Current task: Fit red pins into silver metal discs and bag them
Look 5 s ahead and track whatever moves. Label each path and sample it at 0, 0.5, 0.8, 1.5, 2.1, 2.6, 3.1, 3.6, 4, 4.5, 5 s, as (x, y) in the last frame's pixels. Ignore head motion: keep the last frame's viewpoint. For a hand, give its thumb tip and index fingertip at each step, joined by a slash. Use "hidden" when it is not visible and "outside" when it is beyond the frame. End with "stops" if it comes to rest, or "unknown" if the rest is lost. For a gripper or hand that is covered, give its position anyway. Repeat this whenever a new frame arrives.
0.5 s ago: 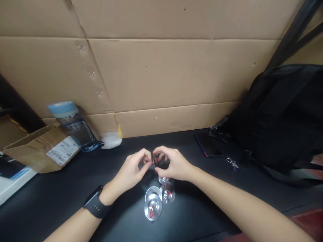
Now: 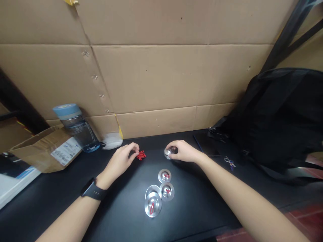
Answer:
silver metal disc: (165, 176) (165, 176) (161, 165) (158, 160) (170, 153) (170, 153) hidden hidden hidden hidden hidden
silver metal disc: (167, 192) (167, 192) (167, 192) (167, 192) (167, 192) (167, 193) (158, 160) (157, 157) (157, 160) (163, 150) (172, 150)
red pin: (167, 176) (167, 176) (164, 171) (159, 162) (141, 156) hidden hidden hidden hidden hidden hidden
red pin: (168, 191) (168, 191) (168, 191) (168, 191) (168, 191) (168, 189) (162, 154) (158, 155) (159, 158) (142, 146) (143, 153)
left hand: (137, 152)/(138, 152) (139, 151)/(140, 152) (144, 158)/(147, 159) (152, 165)/(152, 166) (139, 154)/(139, 155) (143, 160)/(145, 162) (157, 167)/(157, 163) (154, 163)/(155, 159) (154, 163)/(155, 163) (139, 151)/(139, 152) (139, 156)/(139, 157)
right hand: (171, 156)/(167, 151) (170, 172)/(161, 166) (162, 163)/(160, 167) (154, 172)/(153, 157) (169, 159)/(168, 152) (173, 197)/(167, 192) (159, 158)/(160, 160) (154, 170)/(154, 152) (153, 176)/(150, 155) (158, 160)/(159, 147) (169, 156)/(170, 147)

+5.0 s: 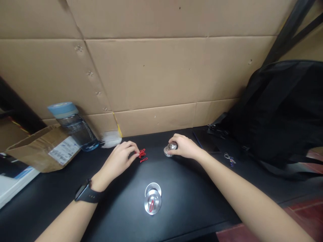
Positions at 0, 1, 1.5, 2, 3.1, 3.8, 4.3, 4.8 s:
silver metal disc: (152, 204) (152, 204) (158, 175) (153, 164) (154, 161) (170, 149) (170, 150) (167, 152)
silver metal disc: (153, 190) (153, 190) (153, 190) (153, 190) (153, 190) (153, 190) (155, 195) (161, 191)
red pin: (151, 206) (154, 209) (157, 175) (152, 159) (151, 163) (142, 155) hidden hidden
red pin: hidden hidden (153, 193) (153, 193) (153, 193) (153, 193) (156, 195) (163, 192)
left hand: (139, 154)/(139, 155) (156, 213)/(159, 211) (157, 175)/(159, 178) (150, 159)/(152, 160) (151, 166)/(151, 152) (139, 158)/(146, 155) (157, 193)/(157, 195) (162, 191)/(164, 194)
right hand: (168, 153)/(169, 145) (168, 158)/(164, 149) (160, 164)/(156, 162) (152, 175)/(152, 161) (157, 172)/(149, 156) (170, 155)/(166, 146) (169, 157)/(166, 146) (163, 159)/(158, 151)

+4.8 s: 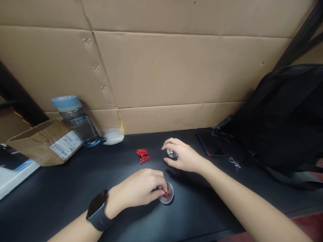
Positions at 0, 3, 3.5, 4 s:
silver metal disc: (166, 193) (173, 149) stops
right hand: (167, 159)/(162, 151) (173, 158)/(168, 145) stops

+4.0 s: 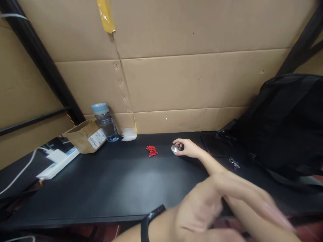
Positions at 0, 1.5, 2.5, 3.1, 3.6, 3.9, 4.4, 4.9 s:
silver metal disc: (177, 148) (175, 145) (176, 144) (174, 143) (163, 147) (163, 147) (160, 150) (162, 149)
red pin: hidden hidden hidden (152, 143) (154, 143) (153, 144) (158, 147) (160, 148)
left hand: outside/(246, 204) (151, 158)/(149, 142) (150, 155)/(148, 157) (150, 144)/(152, 142) (152, 142)/(155, 143) (152, 143)/(153, 144) (159, 146)/(160, 151) (161, 148)/(162, 151)
right hand: (176, 155)/(173, 145) (175, 150)/(175, 137) (176, 148)/(174, 142) (175, 145)/(173, 137) (165, 154)/(163, 140) (165, 155)/(163, 140) (161, 158)/(161, 144) (160, 157)/(162, 145)

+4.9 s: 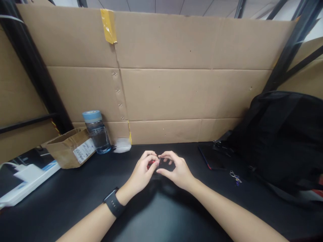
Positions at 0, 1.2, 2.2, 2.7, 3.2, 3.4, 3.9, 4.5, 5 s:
silver metal disc: hidden hidden (173, 157) (173, 157) (176, 155) (176, 155) (165, 157) (157, 161) (159, 162)
silver metal disc: (159, 163) (161, 170) (167, 178) stops
red pin: (157, 161) (161, 165) (170, 175) stops
left hand: (158, 161)/(159, 164) (161, 171)/(163, 166) (151, 175)/(151, 176) (154, 178)/(153, 178) (154, 166)/(153, 167) (153, 165)/(153, 166) (154, 161)/(154, 161) (158, 162)/(159, 162) (156, 162)/(157, 163)
right hand: (157, 172)/(160, 158) (163, 164)/(163, 166) (172, 159)/(171, 156) (172, 159)/(172, 156) (175, 160)/(175, 154) (175, 160)/(175, 154) (166, 164)/(164, 156) (159, 170)/(159, 157) (158, 169)/(162, 162)

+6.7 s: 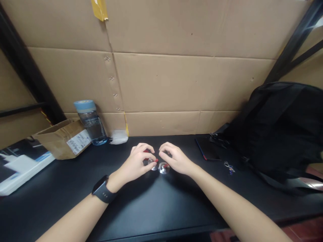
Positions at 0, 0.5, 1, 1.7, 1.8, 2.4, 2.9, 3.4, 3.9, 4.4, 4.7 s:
silver metal disc: hidden hidden hidden (171, 145) (171, 145) (172, 147) (162, 151) (158, 152) (158, 152) stops
silver metal disc: (154, 165) (156, 178) stops
red pin: (156, 161) (157, 173) stops
red pin: hidden hidden hidden (149, 167) (149, 167) (149, 157) (152, 154) (155, 153) (155, 153) (157, 156) (156, 156)
left hand: (156, 163)/(156, 164) (145, 160)/(149, 160) (144, 162)/(146, 163) (147, 168)/(148, 167) (147, 168)/(147, 168) (148, 156)/(147, 156) (151, 154)/(154, 150) (152, 152)/(153, 149) (153, 153)/(154, 152) stops
right hand: (161, 154)/(161, 157) (171, 152)/(168, 148) (169, 150)/(169, 147) (171, 147)/(171, 142) (170, 147)/(171, 143) (172, 151)/(171, 147) (161, 157)/(159, 150) (159, 159)/(161, 147) (158, 161)/(161, 147) (160, 162)/(161, 147) (159, 163)/(161, 148)

